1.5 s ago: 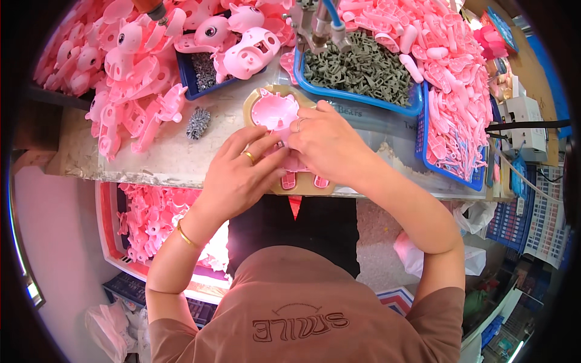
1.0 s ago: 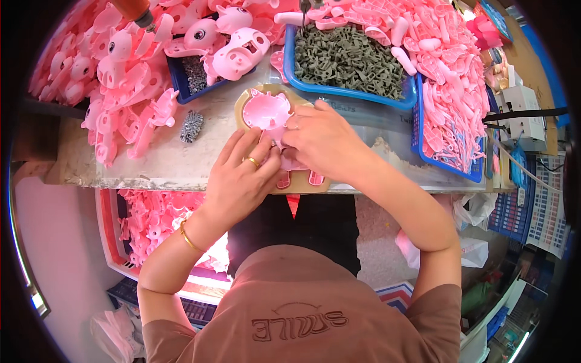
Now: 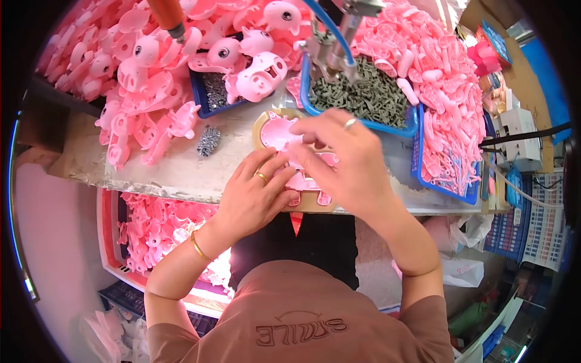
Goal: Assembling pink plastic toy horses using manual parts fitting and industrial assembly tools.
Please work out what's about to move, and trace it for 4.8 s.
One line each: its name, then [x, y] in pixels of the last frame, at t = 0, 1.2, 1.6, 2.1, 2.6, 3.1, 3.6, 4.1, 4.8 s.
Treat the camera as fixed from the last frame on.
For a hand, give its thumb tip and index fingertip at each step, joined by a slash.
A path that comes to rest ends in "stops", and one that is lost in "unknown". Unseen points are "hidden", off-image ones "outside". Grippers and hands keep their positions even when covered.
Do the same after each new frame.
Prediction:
pink toy horse half shell: [295, 162] [300, 162] [300, 162] [300, 162] [300, 162] [307, 165] [309, 158] stops
orange electric screwdriver: [166, 13] [233, 3] outside [325, 6] [353, 33] [371, 62] [383, 86] [373, 94] outside
left hand: [288, 189]/[288, 168] [217, 97]/[218, 95] [226, 95]/[227, 90] [278, 143]/[274, 133] [293, 161]/[288, 151] [308, 180]/[305, 154] [314, 193]/[316, 174] [312, 190]/[317, 172] [296, 198]/[301, 172]
right hand: [297, 150]/[301, 142] outside [251, 1]/outside [251, 55]/[244, 51] [251, 85]/[254, 72] [288, 121]/[287, 100] [333, 114]/[333, 106] [322, 122]/[335, 93] unknown

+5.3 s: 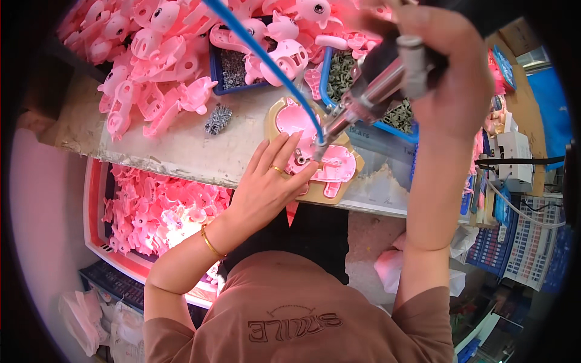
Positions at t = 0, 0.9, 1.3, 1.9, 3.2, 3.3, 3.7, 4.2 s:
pink toy horse half shell: [313, 152] [306, 152] [195, 224] hidden hidden hidden hidden hidden
pink toy horse half shell: hidden hidden hidden hidden [401, 143] [399, 143] [363, 164] [337, 176]
black and metal screwdriver with blue hose: [390, 73] [419, 32] outside stops
left hand: [302, 188]/[311, 166] [295, 185]/[301, 175] [177, 245]/[175, 220] [279, 226]/[287, 204] [331, 230]/[336, 222] [331, 230]/[336, 222] [332, 225]/[352, 209] [313, 210]/[331, 206]

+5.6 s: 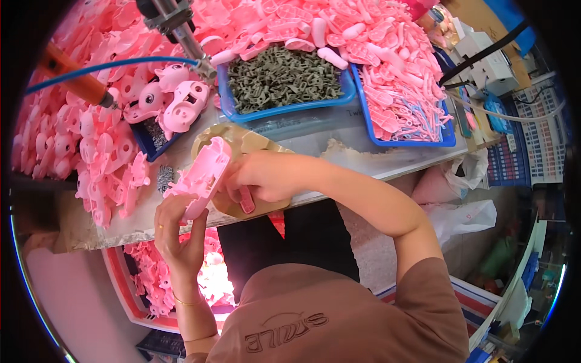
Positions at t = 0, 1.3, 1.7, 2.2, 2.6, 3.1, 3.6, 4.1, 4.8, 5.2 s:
pink toy horse half shell: [202, 177] [229, 180] [243, 161] stops
left hand: [200, 212]/[191, 203] [234, 216]/[235, 205] [249, 207]/[249, 185] [257, 218]/[253, 217] [268, 217]/[268, 204] [276, 218]/[275, 202] [272, 217]/[276, 202] [264, 214]/[263, 199] [249, 205]/[250, 195] [234, 175]/[228, 153]
right hand: [251, 198]/[245, 202] [282, 203]/[289, 187] [277, 186]/[273, 161] [277, 188]/[271, 158] [284, 184]/[267, 152] [284, 182]/[267, 152] [282, 182]/[263, 153] [280, 183]/[265, 151] [269, 88]/[261, 83] [252, 133]/[254, 120]

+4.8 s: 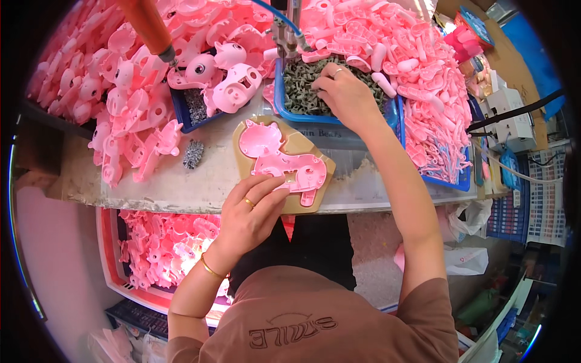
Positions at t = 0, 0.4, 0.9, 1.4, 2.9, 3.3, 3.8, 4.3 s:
small grey plastic fitting: hidden [302, 124] [282, 175] [291, 185] [285, 182] [268, 172] hidden hidden
thin pink linkage rod: hidden hidden hidden [460, 149] [291, 188] [276, 177] [285, 181] [290, 180]
left hand: [279, 200]/[286, 191] [276, 168]/[276, 145] [273, 173]/[279, 164] [282, 178]/[286, 170] [276, 166]/[284, 169] [238, 164]/[241, 157] [271, 203]/[273, 183] [269, 201]/[273, 181]
right hand: [323, 94]/[317, 88] [306, 133]/[311, 121] [415, 154]/[418, 147] [456, 148]/[456, 149] [298, 188]/[295, 176] [282, 179]/[281, 170] [299, 177]/[299, 169] [306, 174]/[310, 169]

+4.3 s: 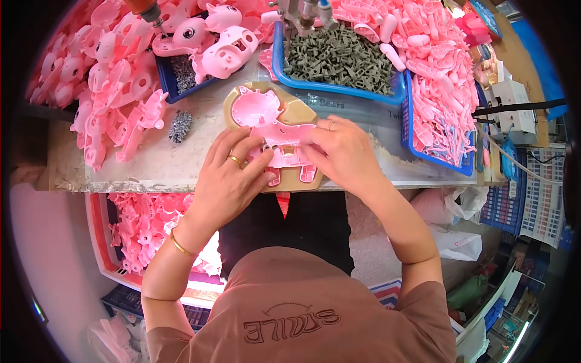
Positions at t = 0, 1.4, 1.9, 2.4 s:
orange electric screwdriver: [143, 6] outside outside outside
left hand: [264, 176]/[269, 155] [204, 78]/[205, 75] [260, 126]/[251, 122] [268, 136]/[264, 128]
right hand: [306, 148]/[310, 142] outside [225, 32]/[210, 2] [206, 23]/[208, 22]

